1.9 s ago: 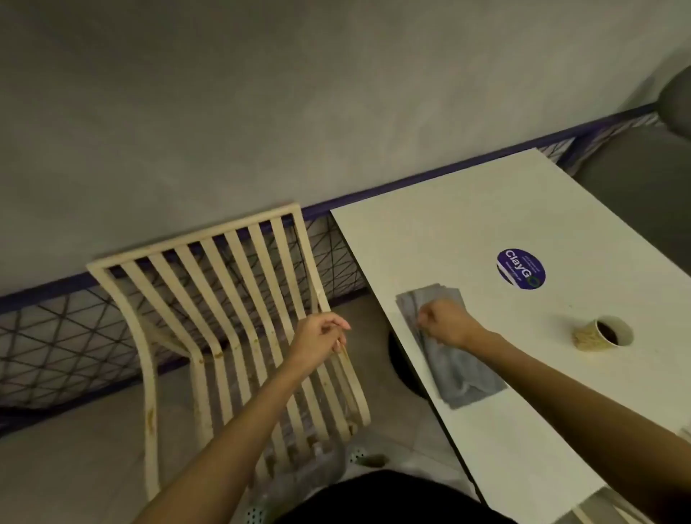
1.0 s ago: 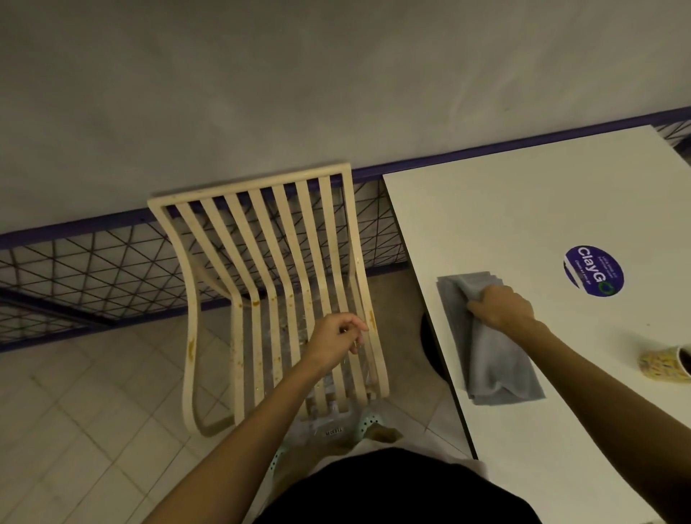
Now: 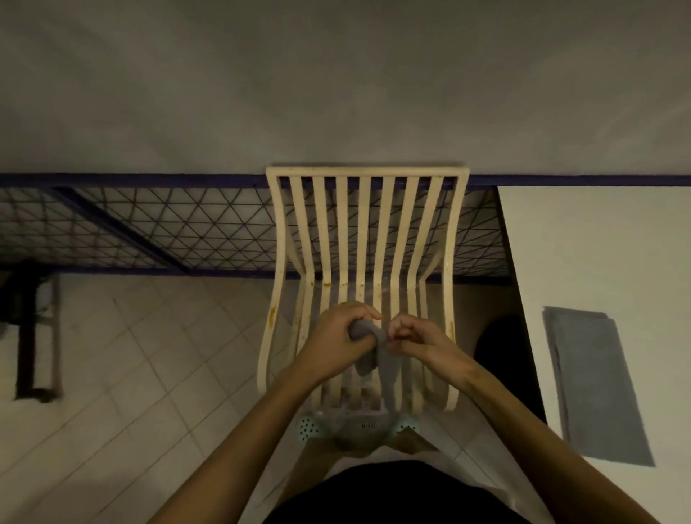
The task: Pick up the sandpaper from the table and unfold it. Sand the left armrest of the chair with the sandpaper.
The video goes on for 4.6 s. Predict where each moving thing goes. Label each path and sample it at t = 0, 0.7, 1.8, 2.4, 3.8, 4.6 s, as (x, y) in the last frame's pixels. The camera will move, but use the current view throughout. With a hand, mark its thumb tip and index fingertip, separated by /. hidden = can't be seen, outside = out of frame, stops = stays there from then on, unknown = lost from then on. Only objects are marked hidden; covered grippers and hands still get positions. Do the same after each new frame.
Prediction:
gray sanding cloth: (376, 351) (214, 363) (299, 327) (326, 390) (322, 365) (304, 376)
left hand: (379, 335)/(377, 333) (225, 334)/(228, 333) (326, 315)/(327, 308) (305, 357)/(306, 358) (318, 366)/(322, 352) (293, 378)/(286, 361)
right hand: (387, 348)/(390, 347) (243, 367)/(237, 342) (324, 325)/(318, 314) (340, 380)/(347, 385) (325, 354)/(315, 350) (305, 367)/(298, 360)

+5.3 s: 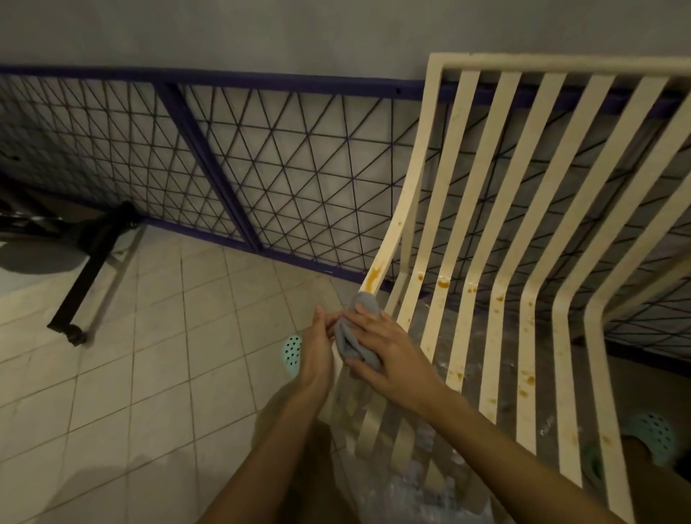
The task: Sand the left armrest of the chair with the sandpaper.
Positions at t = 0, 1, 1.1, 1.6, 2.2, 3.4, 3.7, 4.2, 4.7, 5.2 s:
gray sanding cloth: (357, 328) (363, 306) (364, 292) (362, 304) (347, 324) (361, 284) (348, 291) (343, 336) (371, 310) (394, 259)
left hand: (325, 306)/(353, 322) (331, 289)/(359, 301) (327, 285)/(357, 301) (326, 286)/(354, 300) (316, 284)/(343, 293) (327, 293)/(346, 293) (313, 287)/(336, 288) (317, 286)/(345, 295) (360, 293)/(375, 281) (384, 243)/(389, 235)
right hand: (348, 354)/(339, 319) (359, 327)/(350, 305) (360, 305)/(352, 289) (360, 324)/(348, 305) (332, 351)/(330, 309) (375, 295)/(357, 277) (363, 301)/(345, 276) (349, 352)/(329, 323) (381, 313)/(359, 290) (396, 262)/(379, 238)

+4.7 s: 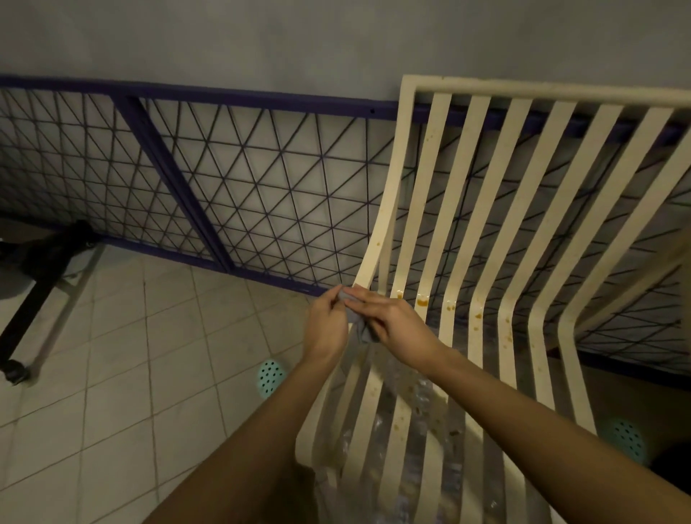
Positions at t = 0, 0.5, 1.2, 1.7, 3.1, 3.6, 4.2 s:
gray sanding cloth: (356, 314) (377, 261) (376, 228) (374, 219) (371, 234) (341, 316) (327, 320)
left hand: (345, 297)/(359, 284) (366, 244)/(371, 236) (381, 245)/(372, 236) (380, 236)/(354, 207) (364, 232)/(361, 230) (328, 320)/(336, 326) (320, 318)/(333, 318)
right hand: (367, 317)/(343, 295) (378, 263)/(361, 239) (384, 239)/(372, 207) (386, 230)/(368, 206) (379, 254)/(364, 216) (348, 340)/(338, 297) (355, 337)/(320, 304)

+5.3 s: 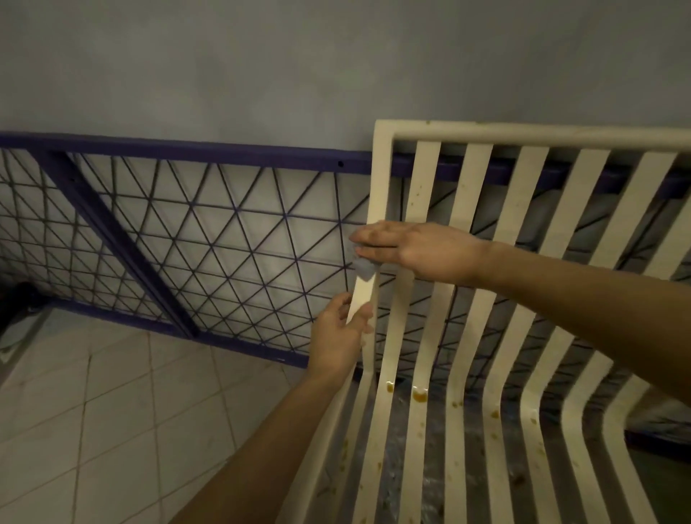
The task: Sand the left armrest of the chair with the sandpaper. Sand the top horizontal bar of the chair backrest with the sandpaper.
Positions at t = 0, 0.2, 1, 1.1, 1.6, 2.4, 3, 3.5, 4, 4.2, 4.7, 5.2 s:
gray sanding cloth: (364, 259) (361, 207) (370, 261) (360, 280) (309, 404) outside (332, 398) (374, 231) (377, 157) (386, 131) (402, 126) (499, 120)
left hand: (368, 302)/(366, 295) (354, 286)/(360, 280) (355, 302)/(369, 296) (350, 317)/(363, 316) (275, 403)/(311, 418) outside (349, 445)/(311, 372) (383, 239)/(360, 206) (384, 159)/(363, 128) (383, 115)/(368, 88) (381, 117)/(394, 119) (413, 102)/(417, 114)
right hand: (405, 253)/(355, 245) (398, 201)/(350, 193) (401, 283)/(361, 247) (391, 304)/(354, 265) (324, 433)/(298, 379) outside (351, 396)/(323, 383) (386, 229)/(360, 221) (382, 155)/(369, 152) (377, 102)/(379, 102) (412, 120)/(403, 105) (504, 117)/(507, 108)

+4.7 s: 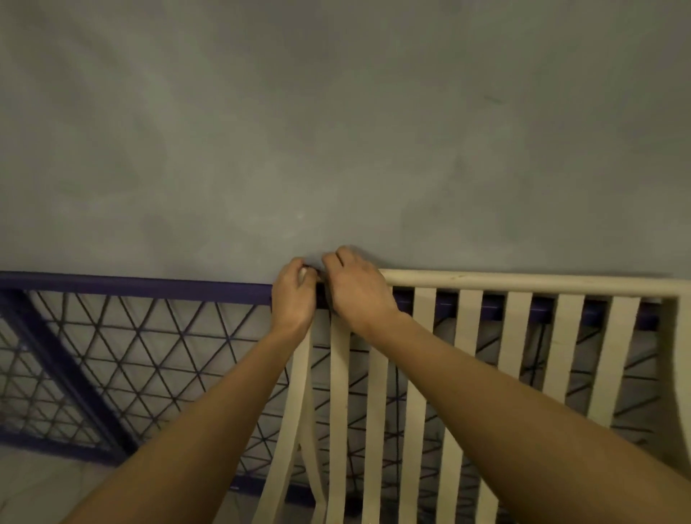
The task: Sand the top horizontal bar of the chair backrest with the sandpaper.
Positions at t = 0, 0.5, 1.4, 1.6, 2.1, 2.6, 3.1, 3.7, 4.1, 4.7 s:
gray sanding cloth: (326, 281) (404, 282) (399, 307) (379, 303) (396, 309) (439, 278) (474, 282) (454, 261) (442, 288) (476, 299)
left hand: (308, 272)/(320, 273) (329, 267)/(335, 275) (347, 265)/(350, 272) (355, 255)/(354, 261) (361, 267)/(361, 283) (438, 234)/(441, 259) (486, 257)/(462, 252) (458, 219)/(464, 230) (405, 254)/(416, 263) (399, 269)/(396, 300)
right hand: (334, 277)/(326, 263) (407, 281)/(410, 272) (364, 246)/(379, 267) (367, 257)/(370, 266) (372, 266)/(388, 289) (439, 222)/(426, 232) (508, 231)/(482, 223) (480, 251)/(462, 214) (423, 261)/(428, 274) (466, 275)/(471, 292)

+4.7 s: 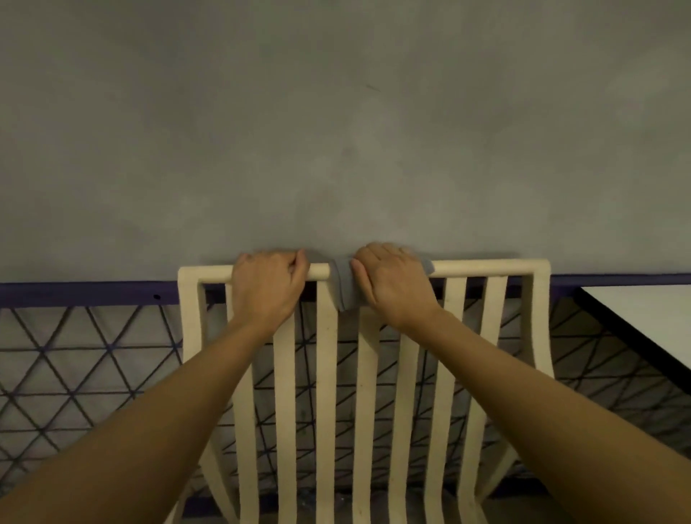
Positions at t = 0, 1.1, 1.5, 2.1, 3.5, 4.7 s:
gray sanding cloth: (367, 279) (400, 268) (412, 273) (456, 272) (495, 284) (389, 270)
left hand: (297, 253)/(293, 284) (343, 247)/(335, 276) (335, 260)/(330, 278) (337, 265)/(337, 272) (337, 253)/(329, 265) (334, 255)/(325, 275)
right hand: (356, 257)/(364, 272) (394, 244)/(398, 262) (403, 248)/(411, 273) (448, 246)/(455, 273) (505, 280)/(487, 251) (360, 256)/(365, 266)

